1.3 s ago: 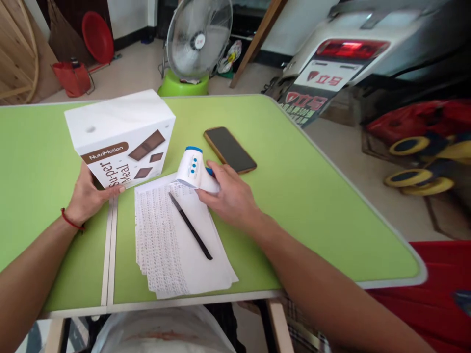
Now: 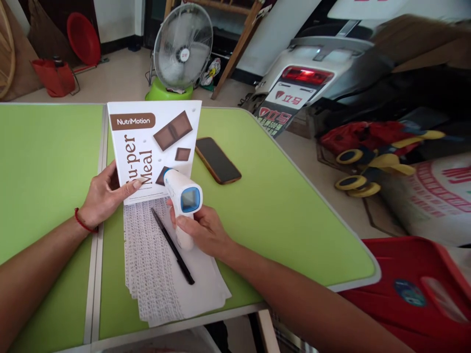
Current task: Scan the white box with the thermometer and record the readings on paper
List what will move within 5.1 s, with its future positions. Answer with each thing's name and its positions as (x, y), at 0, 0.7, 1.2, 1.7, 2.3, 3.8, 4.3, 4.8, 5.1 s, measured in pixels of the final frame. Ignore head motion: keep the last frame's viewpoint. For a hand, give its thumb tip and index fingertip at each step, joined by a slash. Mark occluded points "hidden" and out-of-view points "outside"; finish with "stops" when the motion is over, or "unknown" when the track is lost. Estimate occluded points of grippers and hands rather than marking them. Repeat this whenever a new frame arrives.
white NutriMotion box: (154, 150) (153, 150) (153, 150) (154, 150) (153, 151) (152, 148) (118, 133) stops
white and blue infrared thermometer: (183, 201) (182, 202) (182, 202) (181, 204) (181, 204) (184, 200) (187, 186) (189, 181) (190, 181)
left hand: (146, 184)/(139, 168) (146, 185)/(139, 168) (145, 187)/(138, 166) (144, 187)/(137, 166) (143, 188)/(138, 167) (139, 182)/(124, 161) (119, 167)/(94, 149) (125, 173)/(61, 129) (145, 200)/(146, 190)
right hand: (173, 218)/(174, 219) (172, 221)/(172, 220) (172, 222)/(173, 218) (170, 224)/(173, 218) (172, 224)/(172, 219) (178, 219)/(182, 214) (188, 201)/(191, 182) (193, 193)/(194, 179) (193, 194)/(195, 179)

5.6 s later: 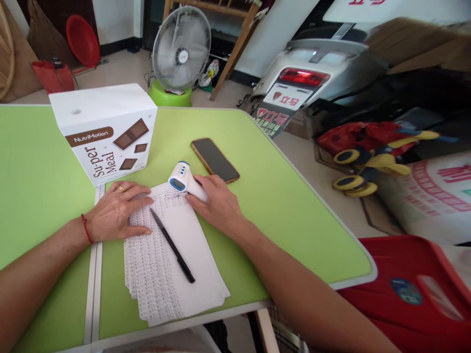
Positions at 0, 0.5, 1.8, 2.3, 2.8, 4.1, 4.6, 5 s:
black pen: (172, 245) (172, 245) (223, 229) (231, 225) (214, 220) (207, 231) (201, 230) (202, 232)
right hand: (189, 195)/(191, 180) (190, 193)/(192, 177) (196, 212)/(201, 208) (196, 208)/(181, 202) (181, 216)/(175, 213) (175, 219)/(170, 215) (172, 221)/(170, 222) (173, 223)/(171, 225)

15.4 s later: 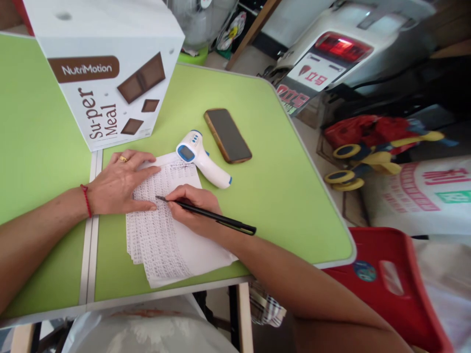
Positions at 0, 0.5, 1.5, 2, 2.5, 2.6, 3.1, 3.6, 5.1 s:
white NutriMotion box: (106, 71) (106, 71) (106, 71) (106, 71) (95, 84) (93, 86) (134, 121) (139, 119) hidden
white and blue infrared thermometer: (199, 155) (199, 155) (199, 155) (199, 155) (187, 150) (213, 148) (169, 189) (166, 188) (183, 164)
black pen: (206, 214) (209, 212) (208, 218) (177, 214) stops
left hand: (155, 208)/(158, 173) (154, 207)/(157, 172) (154, 207)/(157, 172) (112, 135)/(28, 49) unknown
right hand: (169, 204)/(166, 205) (171, 202)/(168, 204) (175, 199)/(168, 201) (188, 179)/(172, 168) (188, 170)/(192, 150) (189, 178)/(196, 153) (161, 212)/(158, 206) (157, 210)/(155, 206) (182, 180)/(182, 162)

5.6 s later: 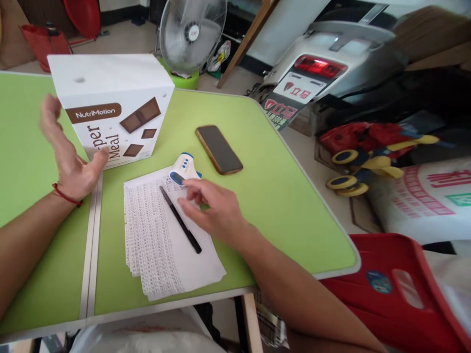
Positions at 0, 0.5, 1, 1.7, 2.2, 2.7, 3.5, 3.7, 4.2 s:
black pen: (180, 220) (190, 200) (213, 208) (207, 215) (208, 215) stops
left hand: (111, 151)/(54, 91) (153, 209)/(149, 194) (153, 217)/(153, 194) stops
right hand: (180, 199)/(179, 185) (187, 201)/(183, 182) (177, 201)/(171, 198) (171, 205)/(168, 206) (172, 204)/(170, 206) (174, 203)/(171, 206) (173, 206)/(169, 209) stops

